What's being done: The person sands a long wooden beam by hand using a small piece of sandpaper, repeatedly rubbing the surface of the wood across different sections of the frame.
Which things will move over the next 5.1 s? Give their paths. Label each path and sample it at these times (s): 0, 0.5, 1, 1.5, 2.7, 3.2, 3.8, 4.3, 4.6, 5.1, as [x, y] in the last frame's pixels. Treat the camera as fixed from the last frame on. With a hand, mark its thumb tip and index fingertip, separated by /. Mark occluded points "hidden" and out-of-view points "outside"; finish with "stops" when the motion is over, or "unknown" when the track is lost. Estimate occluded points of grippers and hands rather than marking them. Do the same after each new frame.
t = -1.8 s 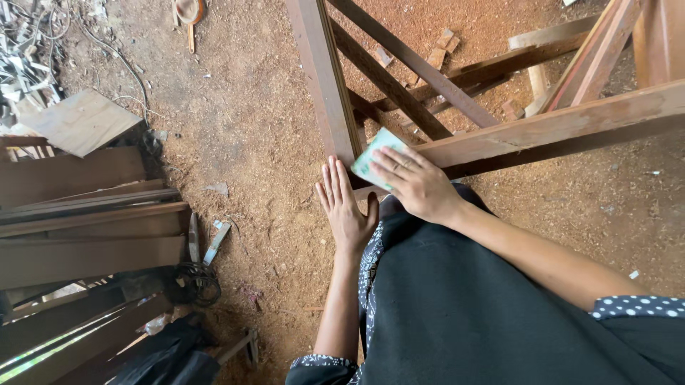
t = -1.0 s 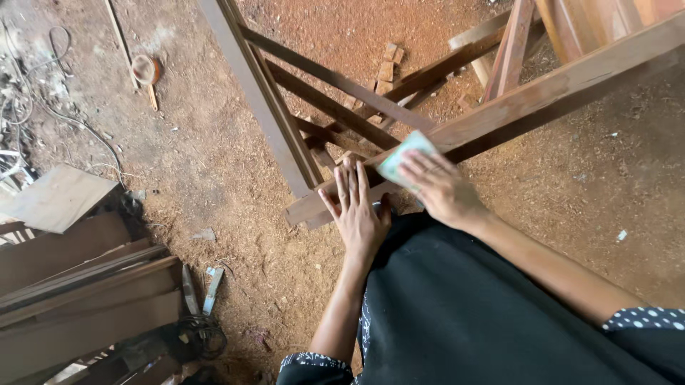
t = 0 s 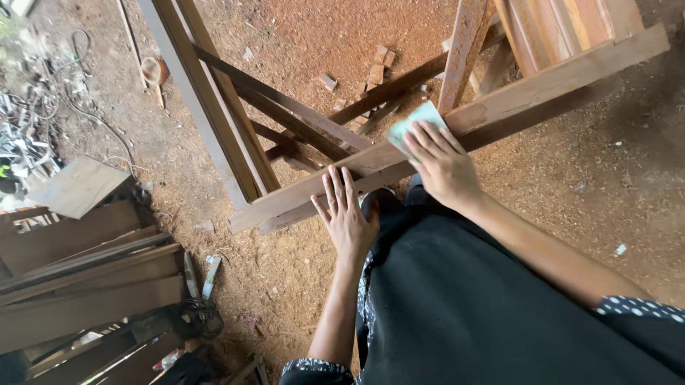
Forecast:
small light green sandpaper: [417, 129] [405, 158] [421, 114] [430, 127] [417, 134] [434, 128] [473, 106] [448, 136] [432, 149] [494, 111]
left hand: [376, 201]/[342, 170] [377, 196]/[348, 161] [378, 201]/[355, 160] [386, 203]/[364, 157] [388, 201]/[363, 160] [394, 210]/[372, 166] [397, 206]/[370, 161] [402, 207]/[376, 161] stops
right hand: [411, 165]/[406, 140] [407, 180]/[398, 156] [409, 150]/[410, 126] [414, 158]/[410, 138] [414, 159]/[411, 144] [431, 154]/[437, 152] [458, 135]/[456, 113] [443, 165]/[438, 142] [436, 172]/[432, 151] [470, 146]/[468, 121]

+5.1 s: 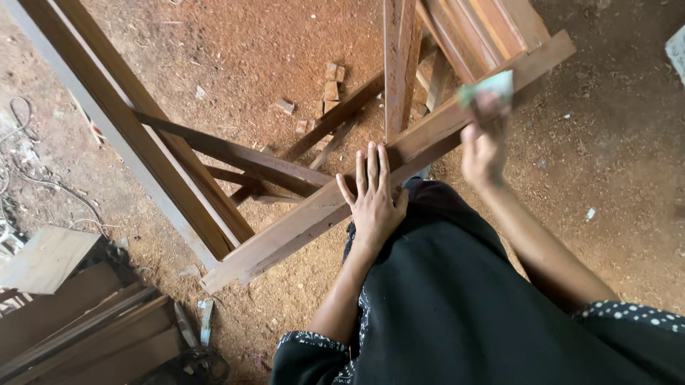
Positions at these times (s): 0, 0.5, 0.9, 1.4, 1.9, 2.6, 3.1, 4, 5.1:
small light green sandpaper: [487, 92] [439, 122] [488, 88] [440, 126] [489, 78] [435, 126] [391, 169] [351, 174] [414, 156]
left hand: [404, 192]/[376, 148] [408, 191]/[379, 146] [404, 193]/[376, 147] [411, 187]/[383, 143] [397, 183]/[363, 149] [382, 191]/[359, 156] [377, 194]/[359, 160] [358, 217]/[320, 186] [348, 219]/[325, 179]
right hand: [465, 129]/[462, 104] [439, 147]/[433, 129] [463, 130]/[461, 103] [445, 144]/[439, 125] [477, 97]/[465, 96] [431, 154]/[421, 136] [396, 199]/[382, 179] [353, 209]/[342, 188] [407, 180]/[402, 159]

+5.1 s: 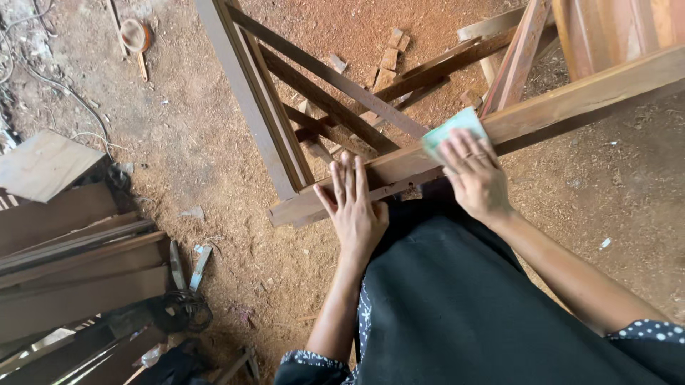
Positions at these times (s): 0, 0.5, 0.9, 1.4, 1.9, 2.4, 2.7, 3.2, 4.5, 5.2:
small light green sandpaper: [455, 136] [436, 146] [483, 103] [528, 94] [505, 100] [496, 115] [498, 92] [493, 88] outside outside
left hand: [375, 202]/[354, 157] [417, 198]/[398, 146] [434, 200]/[411, 151] [443, 193]/[415, 146] [471, 192]/[454, 141] [475, 194]/[455, 141] [479, 172]/[451, 122] [485, 157]/[446, 120] [469, 107]/[403, 77] outside
right hand: [444, 163]/[442, 139] [432, 175]/[425, 154] [477, 136]/[474, 114] [504, 130]/[510, 98] [500, 135]/[495, 139] [483, 148]/[483, 121] [494, 130]/[489, 104] [491, 125]/[479, 100] [450, 24]/[428, 8] outside

